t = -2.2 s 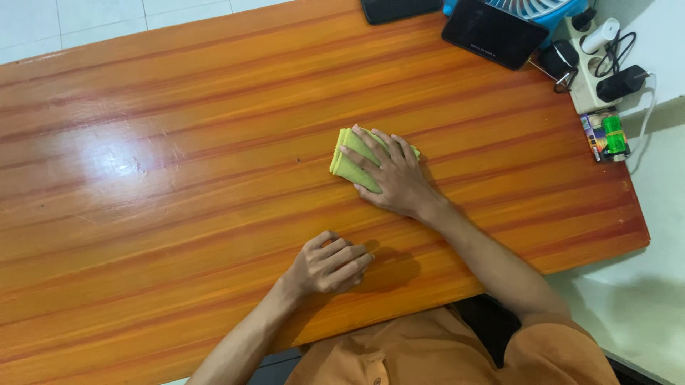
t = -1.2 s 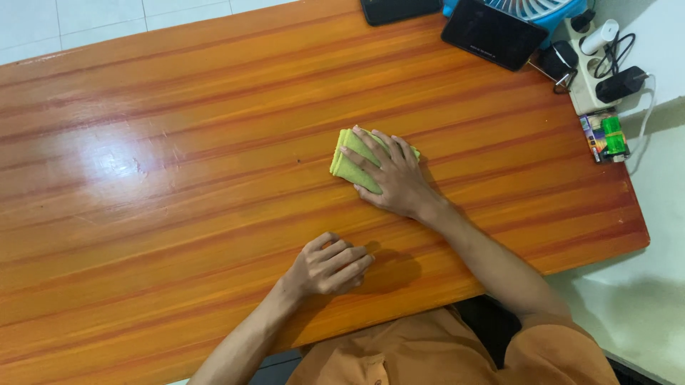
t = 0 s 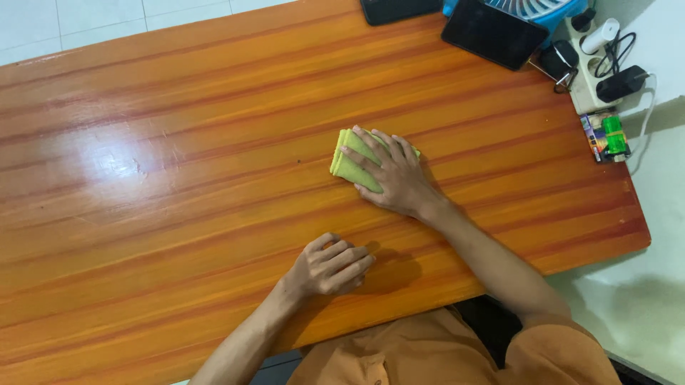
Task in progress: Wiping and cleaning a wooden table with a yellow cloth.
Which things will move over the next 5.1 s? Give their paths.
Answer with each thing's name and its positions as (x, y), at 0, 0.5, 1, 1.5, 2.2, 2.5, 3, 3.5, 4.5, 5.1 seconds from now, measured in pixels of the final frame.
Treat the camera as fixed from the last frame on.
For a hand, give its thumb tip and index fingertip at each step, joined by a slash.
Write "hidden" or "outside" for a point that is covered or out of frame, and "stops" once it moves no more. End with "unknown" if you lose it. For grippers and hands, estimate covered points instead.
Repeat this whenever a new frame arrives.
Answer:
folded yellow cloth: (370, 159) (343, 185) (296, 100) (284, 161) (147, 260) (117, 237) (124, 220) (210, 239) (391, 249) (387, 166)
left hand: (363, 264)/(369, 256) (367, 265)/(370, 255) (372, 271)/(374, 262) (371, 277)/(374, 265) (408, 309)/(413, 290) (423, 299)/(419, 285) (418, 296)/(422, 276) (407, 293)/(410, 276) (369, 240)/(370, 236) (371, 245)/(374, 242)
right hand: (356, 190)/(343, 147) (337, 209)/(310, 179) (277, 128)/(259, 88) (269, 198)/(243, 156) (163, 291)/(108, 282) (119, 271)/(78, 260) (144, 243)/(94, 231) (227, 276)/(182, 273) (371, 291)/(353, 250) (366, 199)/(343, 169)

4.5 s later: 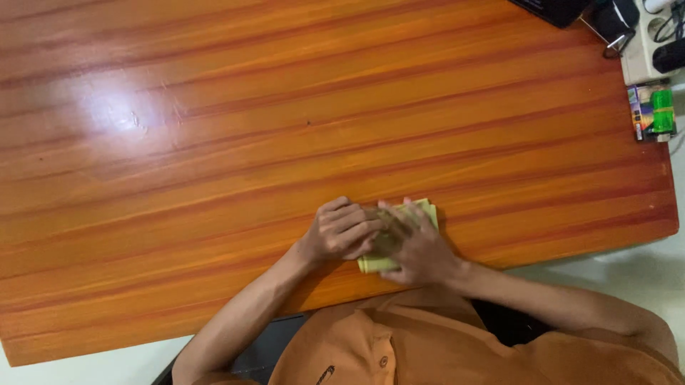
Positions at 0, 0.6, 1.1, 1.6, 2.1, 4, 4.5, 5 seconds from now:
folded yellow cloth: (397, 235) (399, 149) (403, 116) (379, 146) (296, 55) hidden (82, 323) (54, 277)
left hand: (377, 228)/(378, 224) (379, 233)/(383, 230) (380, 239)/(384, 233) (381, 244)/(382, 236) (382, 251)/(385, 242) unknown
right hand: (374, 276)/(359, 235) (374, 182)/(352, 150) (378, 155)/(372, 98) (362, 178)/(345, 139) (280, 84)/(261, 51) unknown

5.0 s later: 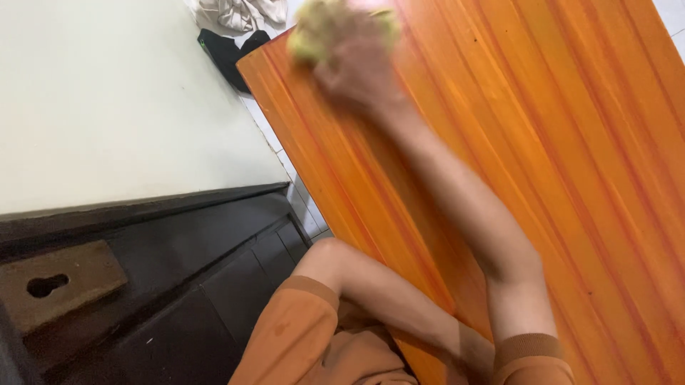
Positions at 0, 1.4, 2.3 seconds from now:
folded yellow cloth: (340, 32) (327, 125) (360, 137)
right hand: (318, 64)/(306, 24) (296, 172)/(282, 120) (337, 177)/(316, 128)

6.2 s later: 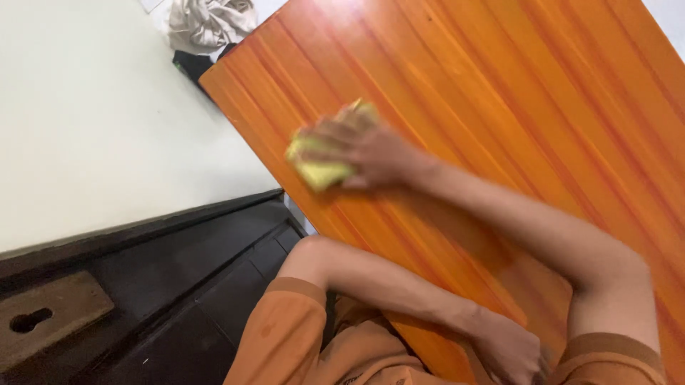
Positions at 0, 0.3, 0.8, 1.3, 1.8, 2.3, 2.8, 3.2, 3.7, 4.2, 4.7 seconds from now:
folded yellow cloth: (332, 147) (543, 7) (417, 169) (448, 166) (662, 177) (684, 331) (578, 302) (632, 314) (677, 330) (626, 308) (636, 312)
left hand: outside/(520, 381) outside outside outside (503, 384)/(521, 382) (509, 370)/(515, 364) (521, 363)/(527, 365) (515, 361)/(523, 362) (519, 360)/(526, 363) (518, 358)/(528, 363) (513, 358)/(522, 360)
right hand: (333, 189)/(298, 157) (506, 18)/outside (399, 209)/(382, 168) (417, 189)/(413, 148) (620, 181)/(684, 140) (616, 309)/outside (528, 300)/(593, 271) (580, 288)/(646, 275) (631, 302)/outside (584, 300)/(633, 274) (558, 289)/(629, 270)

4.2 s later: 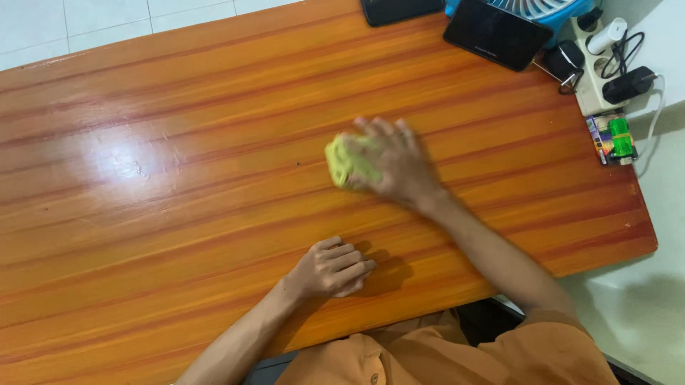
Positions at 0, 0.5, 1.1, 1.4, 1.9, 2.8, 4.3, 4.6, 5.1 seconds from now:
folded yellow cloth: (366, 160) (370, 156) (345, 179) (340, 176) (382, 138) (348, 178) (348, 179) (346, 174) (387, 129)
right hand: (349, 189)/(341, 146) (339, 201)/(329, 153) (336, 209)/(319, 172) (337, 216)/(312, 172) (360, 168)/(352, 123) (340, 217)/(316, 179) (340, 219)/(316, 179) (341, 213)/(317, 172) (363, 152)/(359, 114)

